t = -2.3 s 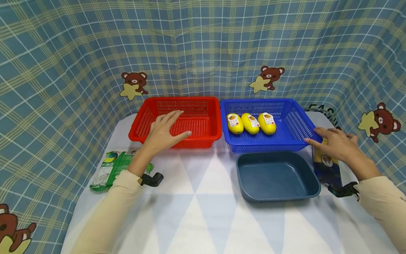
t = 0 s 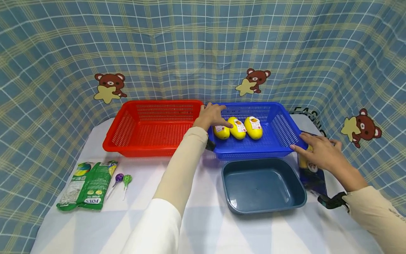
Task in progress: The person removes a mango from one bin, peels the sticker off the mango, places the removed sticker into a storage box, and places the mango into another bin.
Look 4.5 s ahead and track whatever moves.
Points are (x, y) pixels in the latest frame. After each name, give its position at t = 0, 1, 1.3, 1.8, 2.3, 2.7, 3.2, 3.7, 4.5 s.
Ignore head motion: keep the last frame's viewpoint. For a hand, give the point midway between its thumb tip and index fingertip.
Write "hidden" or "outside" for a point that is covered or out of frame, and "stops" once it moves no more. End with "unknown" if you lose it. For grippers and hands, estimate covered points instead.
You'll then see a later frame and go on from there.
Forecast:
yellow mango: (221, 131) (223, 130) (225, 128) (224, 127) (214, 130) (207, 142) (198, 160) (192, 177) (182, 188)
white fruit label sticker: (219, 127) hidden hidden (221, 123) (209, 126) (202, 139) (192, 157) (187, 175) (179, 185)
left hand: (228, 117) (223, 129) (226, 127) (224, 125) (215, 128) (208, 140) (200, 160) (194, 176) (185, 188)

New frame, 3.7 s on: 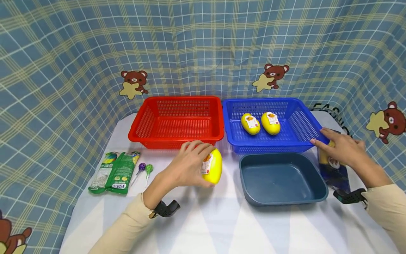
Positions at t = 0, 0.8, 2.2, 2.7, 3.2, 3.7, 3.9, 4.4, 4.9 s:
yellow mango: (212, 166) (202, 177) stops
white fruit label sticker: (206, 164) (198, 175) (203, 174) stops
left hand: (213, 166) (204, 177) stops
right hand: (316, 134) (318, 134) (298, 143) (277, 150) (262, 154) (252, 156) (249, 158) (241, 160) (234, 163)

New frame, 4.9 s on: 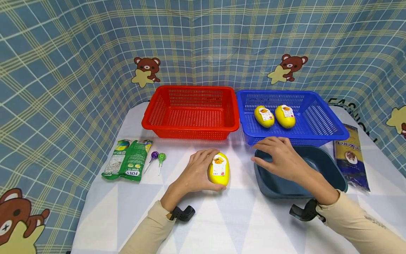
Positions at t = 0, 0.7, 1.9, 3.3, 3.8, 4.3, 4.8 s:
white fruit label sticker: (219, 166) (219, 166) (219, 165) (218, 166) (223, 168) (249, 161) (270, 165)
right hand: (251, 156) (244, 158) (227, 162) (220, 158) (228, 162) (255, 155) (272, 157)

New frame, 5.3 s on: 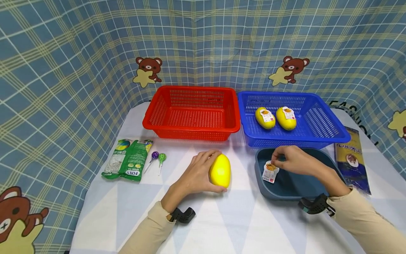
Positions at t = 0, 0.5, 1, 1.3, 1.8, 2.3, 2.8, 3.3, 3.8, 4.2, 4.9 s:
left hand: (222, 172) (222, 171) (222, 171) (221, 170) (221, 171) (219, 170) (215, 170) (215, 170) (215, 170) (215, 170) (205, 152)
right hand: (271, 164) (265, 166) (266, 165) (264, 164) (265, 160) (257, 160) (243, 162) (229, 166) (222, 170) (219, 171) (218, 171)

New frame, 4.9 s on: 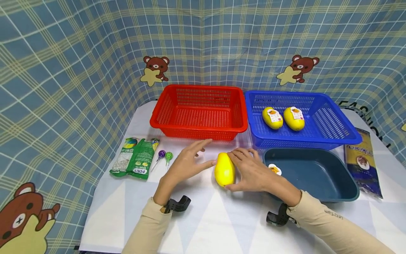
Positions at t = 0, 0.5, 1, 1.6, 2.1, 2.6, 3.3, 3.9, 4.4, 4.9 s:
yellow mango: (225, 170) (225, 170) (225, 171) (225, 170) (227, 164) (221, 145) (213, 116) (206, 99) (196, 94) (190, 105)
left hand: (212, 151) (193, 132) (169, 119) (158, 121) (160, 124) stops
right hand: (224, 171) (225, 172) (225, 172) (225, 171) (228, 165) (223, 147) (214, 116) (206, 98) (195, 94) (187, 105)

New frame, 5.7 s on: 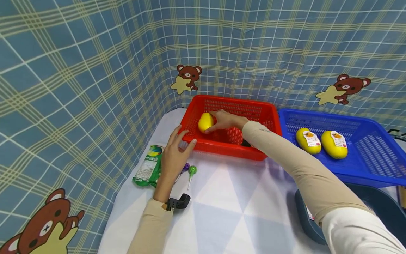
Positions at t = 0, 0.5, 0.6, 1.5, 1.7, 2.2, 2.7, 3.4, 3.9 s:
right hand: (205, 122) (205, 118) (205, 117) (241, 120) (248, 124) (261, 129) (285, 136) (319, 153) (344, 161)

